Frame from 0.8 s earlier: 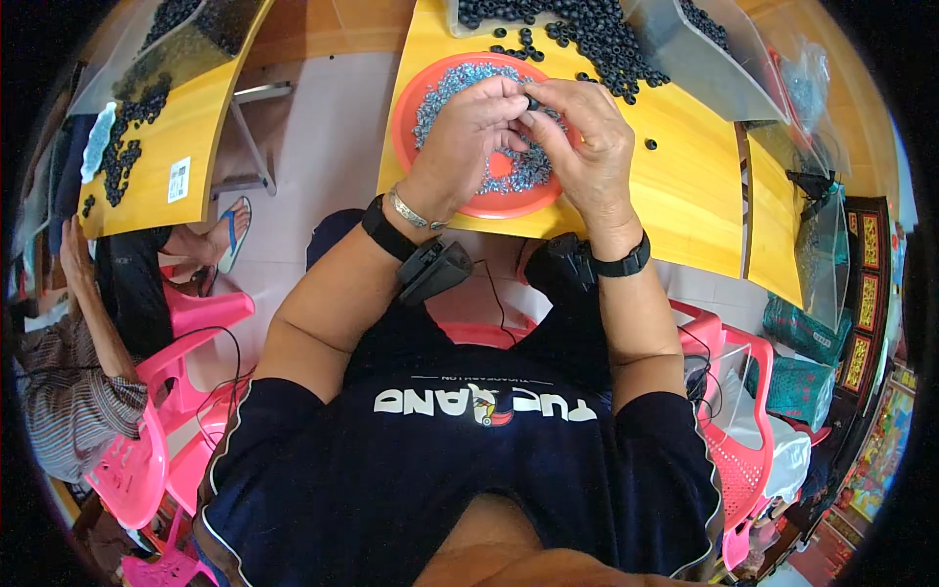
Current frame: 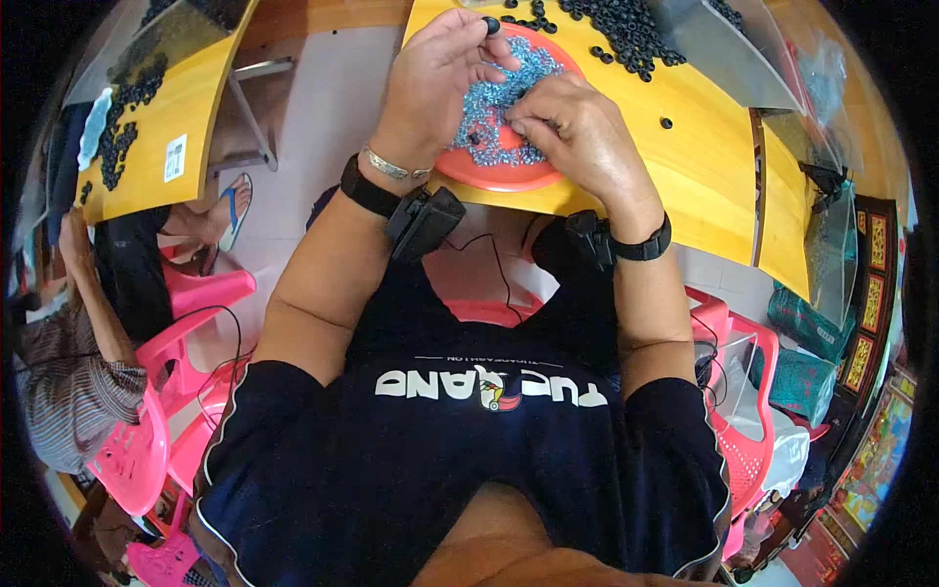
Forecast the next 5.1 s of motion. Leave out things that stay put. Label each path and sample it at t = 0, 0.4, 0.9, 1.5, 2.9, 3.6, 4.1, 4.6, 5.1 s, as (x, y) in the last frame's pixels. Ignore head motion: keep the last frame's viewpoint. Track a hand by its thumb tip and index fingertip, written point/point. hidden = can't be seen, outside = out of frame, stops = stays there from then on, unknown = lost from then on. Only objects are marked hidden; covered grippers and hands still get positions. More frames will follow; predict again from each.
small black plastic wheel: (491, 25) (493, 25) (488, 24) (489, 24) (492, 30) (496, 32) (503, 41) (524, 53) (551, 76)
small black plastic wheel: hidden hidden hidden hidden hidden hidden (548, 88) (566, 72) (570, 65)
left hand: (474, 19)/(496, 28) (473, 17)/(490, 31) (470, 16)/(488, 28) (471, 18)/(486, 28) (478, 22)/(497, 37) (480, 24)/(497, 41) (487, 34)/(506, 49) (510, 48)/(526, 59) (540, 72)/(553, 81)
right hand: (527, 125)/(522, 113) (514, 133)/(503, 121) (536, 109)/(532, 96) (486, 137)/(485, 133) (513, 128)/(505, 114) (511, 128)/(509, 122) (559, 88)/(547, 77) (578, 72)/(560, 59) (575, 74)/(569, 54)

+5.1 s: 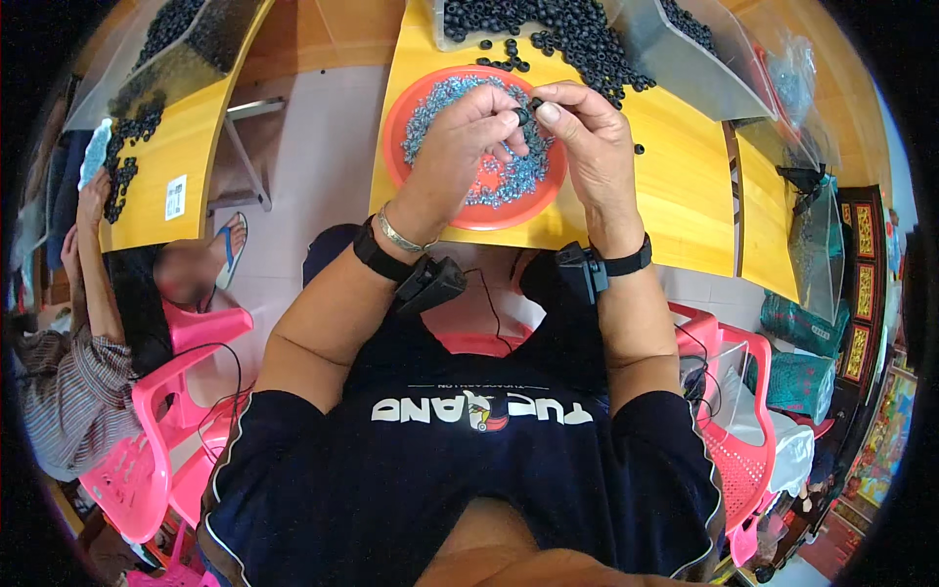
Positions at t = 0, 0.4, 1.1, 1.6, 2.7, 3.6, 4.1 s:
small black plastic wheel: (537, 104) (523, 106) (522, 107) (521, 109) (519, 112) hidden hidden
left hand: (510, 114)/(523, 120) (505, 113)/(517, 122) (501, 106)/(531, 117) (503, 108)/(534, 114) (501, 111)/(528, 123) (502, 115)/(527, 122) (490, 105)/(515, 109)
right hand: (543, 113)/(536, 93) (527, 121)/(524, 98) (523, 137)/(523, 100) (520, 134)/(524, 104) (516, 139)/(525, 108) (513, 134)/(523, 113) (517, 128)/(529, 101)

